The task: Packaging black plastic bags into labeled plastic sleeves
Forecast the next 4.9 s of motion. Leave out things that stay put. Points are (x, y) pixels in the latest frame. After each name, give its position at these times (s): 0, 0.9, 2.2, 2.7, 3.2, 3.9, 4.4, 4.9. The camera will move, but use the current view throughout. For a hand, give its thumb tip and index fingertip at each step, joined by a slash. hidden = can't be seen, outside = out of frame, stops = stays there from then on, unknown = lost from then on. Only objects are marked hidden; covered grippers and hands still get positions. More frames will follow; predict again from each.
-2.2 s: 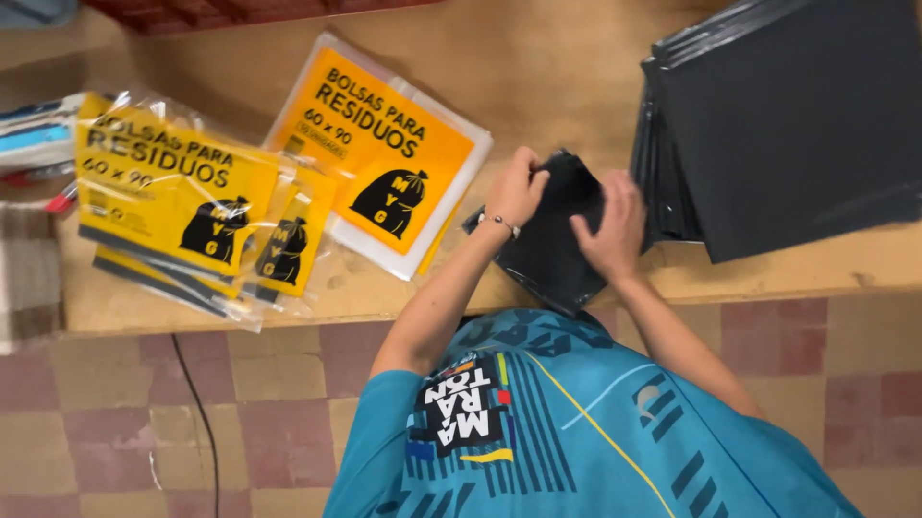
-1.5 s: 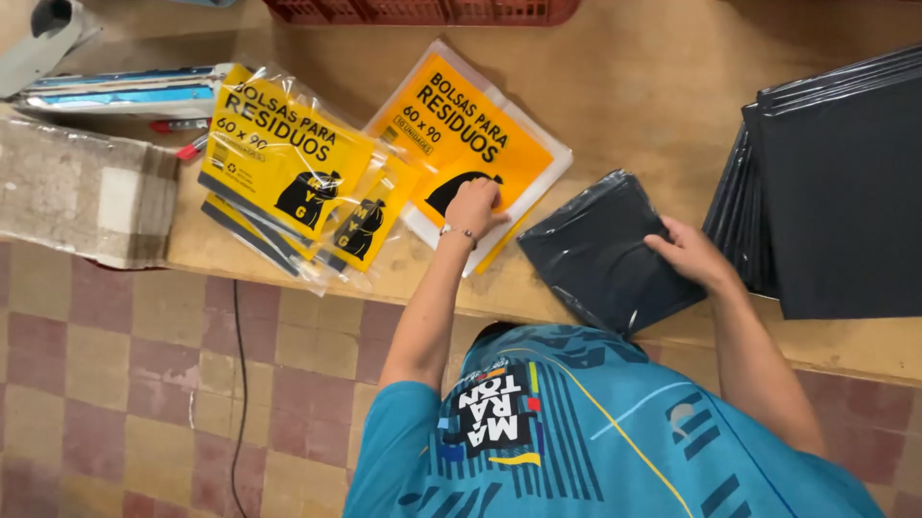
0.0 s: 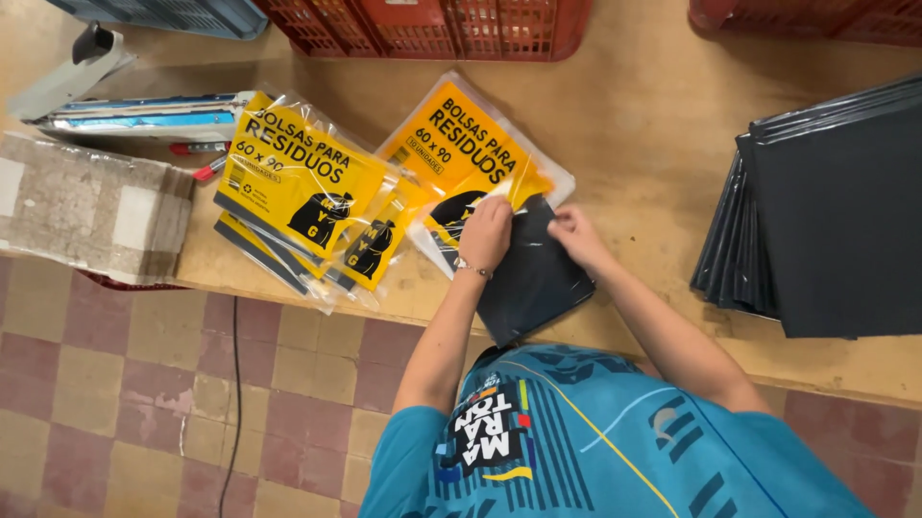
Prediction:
folded black plastic bags: (530, 270) (547, 325) hidden hidden hidden hidden hidden hidden
folded black plastic bags: (847, 216) (847, 216) (890, 202) (632, 275) (617, 281) (620, 258) (611, 256) (594, 245)
yellow labeled plastic sleeve: (468, 165) (540, 246) (314, 180) stops
yellow labeled plastic sleeve: hidden (485, 171) (485, 171) (490, 165) (482, 155) stops
left hand: (509, 210)/(508, 212) (485, 327)/(481, 314) (437, 228)/(430, 222) (518, 236)/(511, 230) (521, 229)/(506, 218) (516, 208)/(513, 212) (514, 198)/(514, 189) (527, 196)/(519, 196)
right hand: (549, 225)/(553, 211) (603, 311)/(613, 321) (779, 239)/(784, 243) (615, 286)/(629, 267) (634, 281)/(668, 268) (667, 269)/(666, 257) (654, 263)/(654, 252) (637, 254)/(638, 246)

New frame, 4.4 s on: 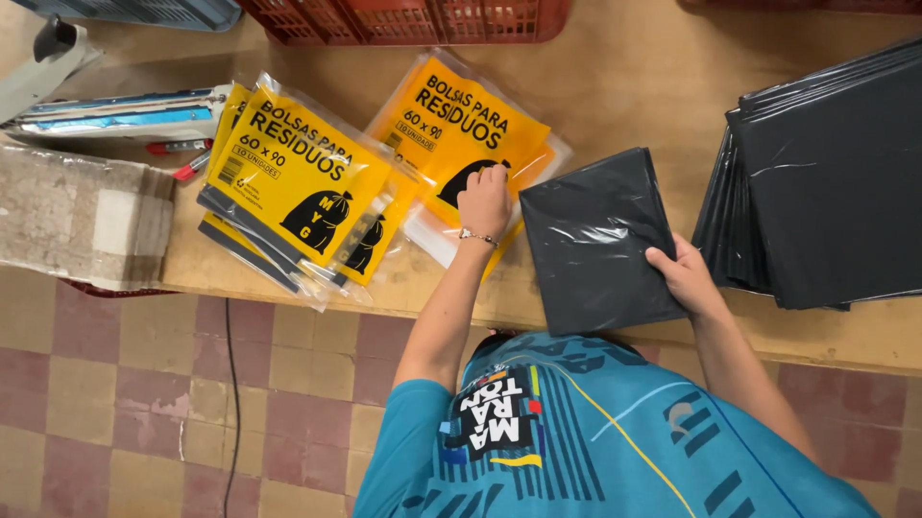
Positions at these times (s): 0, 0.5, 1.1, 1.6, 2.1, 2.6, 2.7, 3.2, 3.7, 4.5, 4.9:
folded black plastic bags: (601, 242) (584, 231) (530, 264) (539, 303) hidden hidden hidden hidden hidden hidden hidden
folded black plastic bags: (843, 180) (843, 180) (843, 180) (843, 180) (843, 180) (843, 180) (879, 180) (676, 231) (607, 258) (601, 233) (541, 252)
yellow labeled plastic sleeve: (461, 144) (462, 143) (477, 146) (524, 220) (545, 210) (244, 123) (255, 142) (279, 170) stops
left hand: (502, 188)/(501, 179) (515, 185)/(506, 185) (487, 231)/(477, 213) (481, 303)/(476, 296) (477, 258)/(490, 241) (222, 172)/(237, 190) (284, 176)/(283, 200) (488, 238)/(481, 217) (491, 202)/(488, 210) (500, 198)/(493, 199) (512, 202)/(501, 189)
right hand: (644, 247)/(643, 236) (627, 238)/(627, 230) (561, 168)/(569, 166) (588, 282)/(601, 283) (608, 256)/(598, 266) (749, 236)/(779, 198) (762, 228)/(779, 212) (618, 269)/(625, 281) (636, 255)/(673, 224) (641, 221)/(645, 224) (566, 238)/(564, 230)

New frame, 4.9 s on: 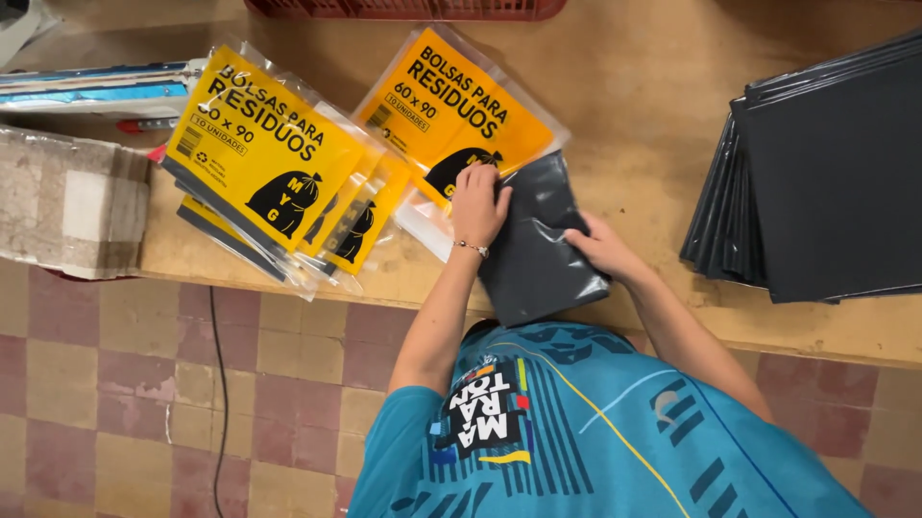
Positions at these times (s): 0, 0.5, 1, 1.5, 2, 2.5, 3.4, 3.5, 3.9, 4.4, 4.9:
folded black plastic bags: (536, 240) (525, 246) (545, 302) hidden hidden hidden hidden hidden hidden hidden hidden
folded black plastic bags: (843, 180) (843, 180) (843, 180) (843, 180) (843, 180) (843, 180) (843, 180) (843, 180) (839, 159) (585, 230) (581, 238)
yellow labeled plastic sleeve: (454, 122) (448, 127) (535, 218) (546, 200) (525, 211) (242, 147) (268, 161) stops
yellow labeled plastic sleeve: hidden hidden hidden (480, 193) (480, 193) (480, 193) (521, 166) (518, 172) (489, 134) (449, 131) (448, 125)
left hand: (508, 189)/(497, 176) (451, 235)/(439, 219) (484, 314)/(484, 303) (541, 296)/(484, 236) (461, 221)/(460, 201) (243, 165)/(246, 170) (507, 206)/(501, 176) (499, 187)/(495, 189) (430, 108)/(427, 107) (502, 212)/(490, 174) (510, 192)/(494, 188)
right hand: (562, 227)/(561, 219) (544, 152)/(549, 159) (596, 290)/(606, 301) (584, 228)/(570, 244) (583, 192)/(560, 210) (717, 214)/(736, 188) (770, 239)/(787, 219) (771, 239)/(784, 223) (793, 233)/(787, 232) (571, 278)/(575, 273) (614, 251)/(650, 236)

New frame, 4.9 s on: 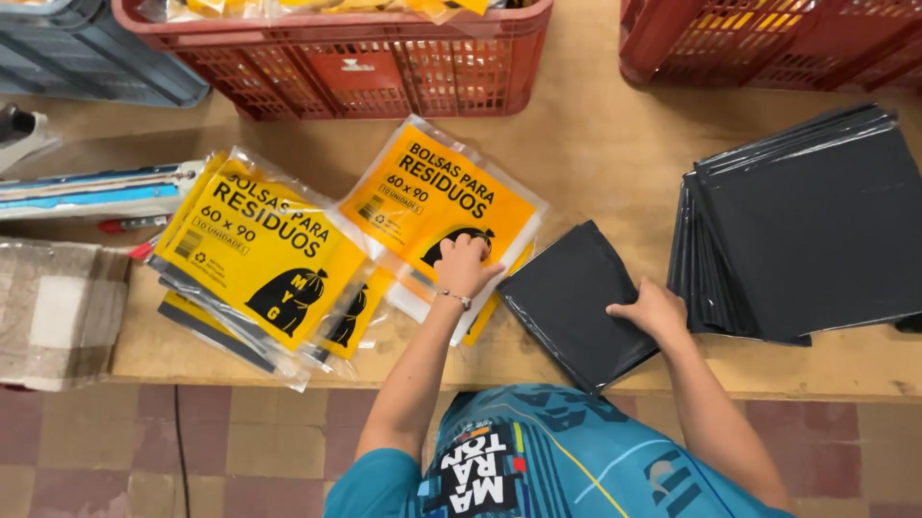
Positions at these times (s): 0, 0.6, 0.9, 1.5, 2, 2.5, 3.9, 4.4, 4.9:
folded black plastic bags: (579, 305) (606, 307) (595, 296) (610, 275) (590, 286) (538, 306) (467, 297) hidden hidden
folded black plastic bags: (814, 227) (814, 227) (814, 227) (814, 227) (814, 227) (814, 227) (814, 227) (823, 241) (612, 295)
yellow labeled plastic sleeve: (439, 209) (446, 208) (439, 205) (440, 207) (440, 205) (444, 205) (467, 255) (244, 229) (257, 239)
yellow labeled plastic sleeve: (425, 209) (425, 209) (425, 209) (425, 209) (425, 209) (425, 209) (425, 209) (425, 209) (485, 210)
left hand: (501, 264)/(484, 261) (481, 252)/(485, 259) (484, 243)/(479, 247) (481, 259)/(480, 261) (493, 245)/(487, 252) (502, 253)/(499, 254) (373, 293)/(392, 267) (280, 271)/(285, 275) (485, 293)/(483, 279)
right hand: (605, 312)/(636, 295) (649, 306)/(639, 292) (635, 295)/(628, 289) (646, 278)/(642, 271) (630, 289)/(627, 288) (561, 292)/(555, 284) (620, 292)/(616, 279) (754, 273)/(760, 259) (587, 335)/(590, 333)

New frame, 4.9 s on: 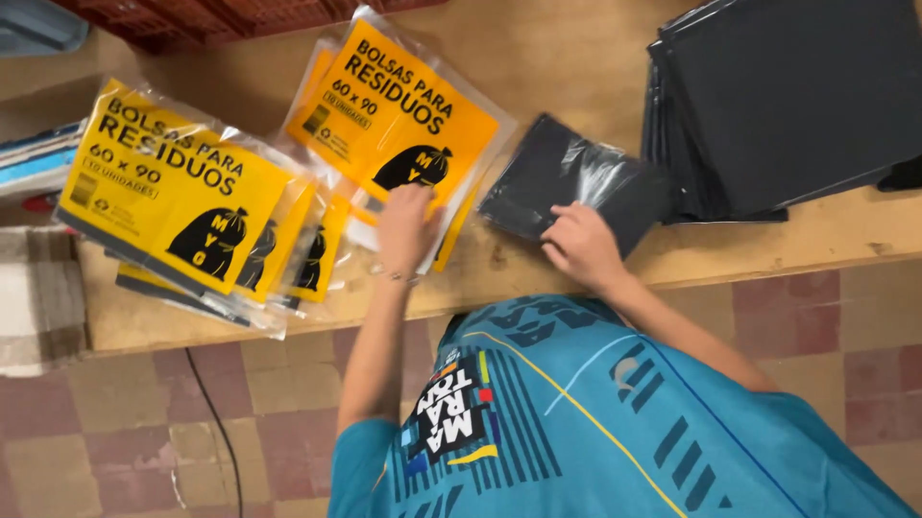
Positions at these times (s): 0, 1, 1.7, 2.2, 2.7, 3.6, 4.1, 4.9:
folded black plastic bags: (576, 194) (565, 213) (517, 203) (493, 230) (522, 279) hidden hidden hidden
yellow labeled plastic sleeve: (396, 115) (392, 117) (394, 112) (411, 105) (482, 205) (370, 323) (176, 200) (237, 196)
stack of filled yellow packages: (209, 223) (209, 223) (209, 223) (209, 223) (209, 223) (209, 223) (246, 214) (271, 212)
left hand: (436, 211)/(431, 197) (454, 178)/(444, 173) (454, 169)/(442, 164) (430, 207)/(424, 201) (463, 312)/(461, 301) (365, 247)/(365, 211) (103, 171)/(90, 153) (150, 189)/(129, 180)
right hand: (547, 240)/(550, 237) (594, 205)/(592, 186) (548, 197)/(549, 190) (501, 131)/(510, 128) (564, 247)/(578, 254) (335, 258)/(377, 281) (252, 182)/(265, 197) (308, 253)/(342, 247)

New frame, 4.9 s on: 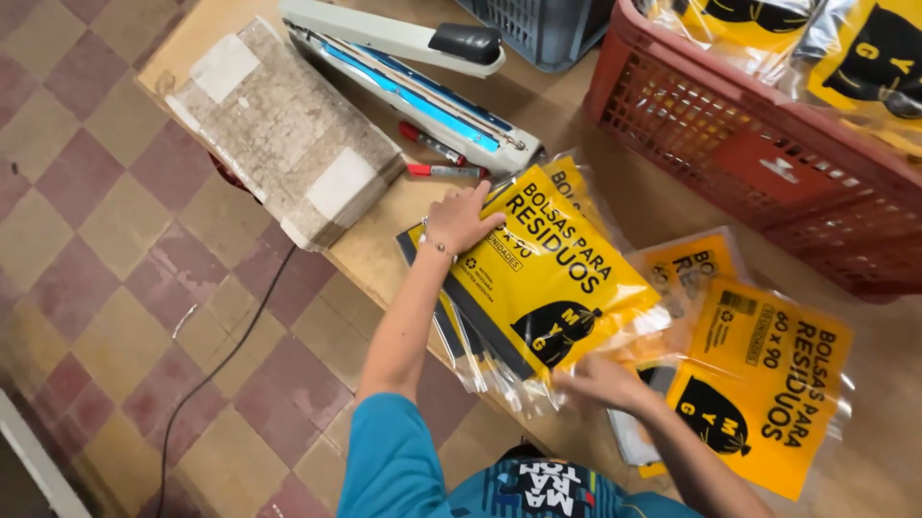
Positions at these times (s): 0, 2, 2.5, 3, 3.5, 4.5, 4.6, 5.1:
folded black plastic bags: outside outside outside outside outside outside (767, 516) outside
yellow labeled plastic sleeve: (545, 273) (786, 459) outside outside hidden hidden hidden hidden
yellow labeled plastic sleeve: (756, 386) (756, 386) (756, 386) (756, 386) (756, 386) (704, 325) (701, 317) (698, 326)
stack of filled yellow packages: (533, 288) (742, 438) outside outside outside hidden hidden hidden
right hand: (554, 366)/(571, 378) outside/(831, 461) outside outside outside outside outside outside

